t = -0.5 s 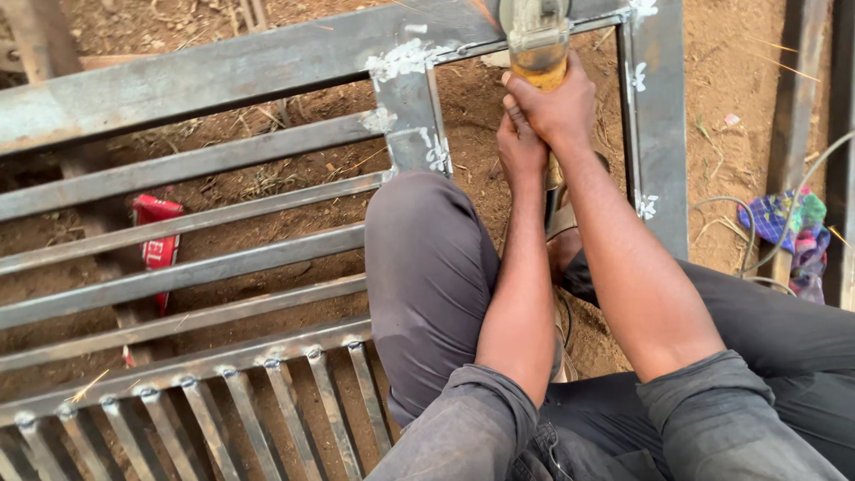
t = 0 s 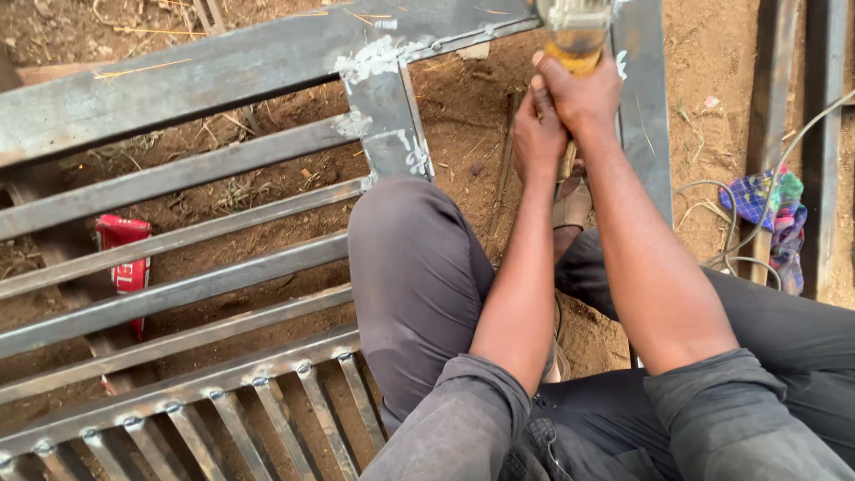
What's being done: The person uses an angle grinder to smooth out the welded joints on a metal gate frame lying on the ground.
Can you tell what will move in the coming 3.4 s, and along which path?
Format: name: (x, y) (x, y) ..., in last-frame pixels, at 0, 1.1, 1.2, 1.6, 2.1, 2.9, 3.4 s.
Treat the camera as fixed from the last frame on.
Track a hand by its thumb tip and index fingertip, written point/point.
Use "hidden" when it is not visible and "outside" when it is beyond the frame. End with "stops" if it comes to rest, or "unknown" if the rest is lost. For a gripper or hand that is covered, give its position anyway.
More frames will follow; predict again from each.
yellow angle grinder: (576, 40) (580, 32) (584, 31) (591, 25) (615, 18) (625, 11) (625, 1)
left hand: (545, 78)/(547, 83) (549, 75)/(551, 77) (548, 75)/(552, 80) (552, 68)/(557, 84) (573, 55)/(576, 81) (583, 52)/(585, 75) (577, 37)/(571, 76)
right hand: (546, 56)/(573, 46) (549, 53)/(577, 39) (552, 51)/(578, 37) (560, 44)/(591, 42) (584, 36)/(617, 32) (592, 28)/(620, 29) (587, 18)/(618, 29)

